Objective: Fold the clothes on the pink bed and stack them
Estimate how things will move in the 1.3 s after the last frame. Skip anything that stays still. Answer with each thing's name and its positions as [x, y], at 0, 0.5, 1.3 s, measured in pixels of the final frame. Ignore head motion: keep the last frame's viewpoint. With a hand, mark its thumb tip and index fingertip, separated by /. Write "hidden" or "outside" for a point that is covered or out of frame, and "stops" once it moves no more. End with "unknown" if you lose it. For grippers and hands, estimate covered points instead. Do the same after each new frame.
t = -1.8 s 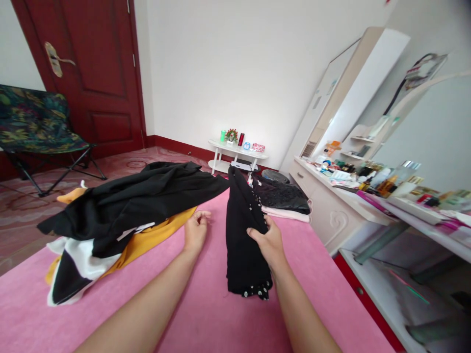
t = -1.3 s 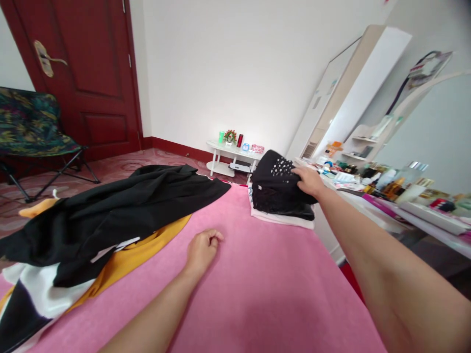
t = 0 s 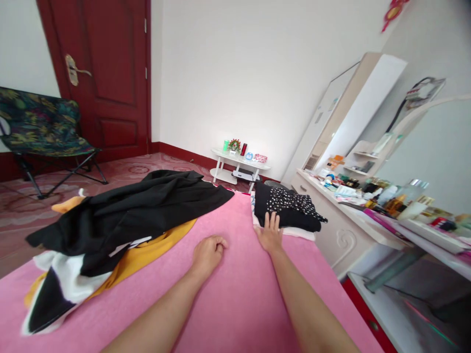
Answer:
black dress with orange lining: [136, 208] [136, 208] [160, 205]
left hand: [218, 247]/[228, 248] [227, 270]/[233, 258] [102, 212]/[87, 201]
right hand: [258, 222]/[269, 212] [251, 258]/[259, 245] [252, 263]/[259, 249]

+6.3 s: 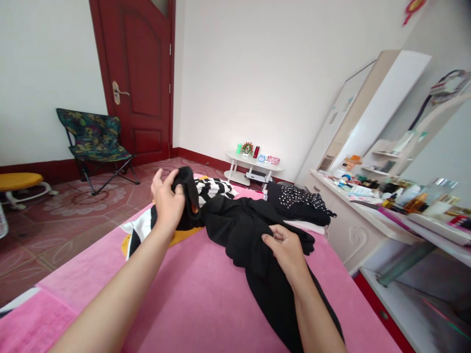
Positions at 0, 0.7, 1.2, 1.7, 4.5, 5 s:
black dress with orange lining: [247, 235] [243, 239] [248, 266] [249, 251] [240, 274] [243, 280]
right hand: [264, 234]/[264, 236] [261, 233]/[261, 232] [257, 241]/[253, 237] [269, 233]/[267, 232] unknown

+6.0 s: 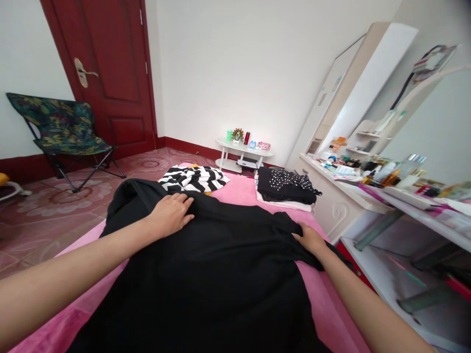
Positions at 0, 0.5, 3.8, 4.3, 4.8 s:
black dress with orange lining: [210, 270] [207, 270] hidden hidden [232, 271]
left hand: [192, 212]/[192, 202] [194, 213]/[195, 191] unknown
right hand: [292, 230]/[295, 225] [323, 242]/[325, 235] unknown

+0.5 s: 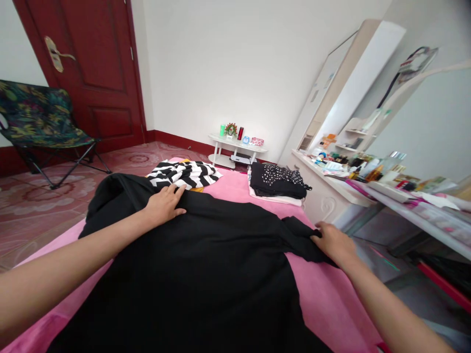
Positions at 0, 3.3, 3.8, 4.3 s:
black dress with orange lining: [199, 265] hidden hidden [223, 265]

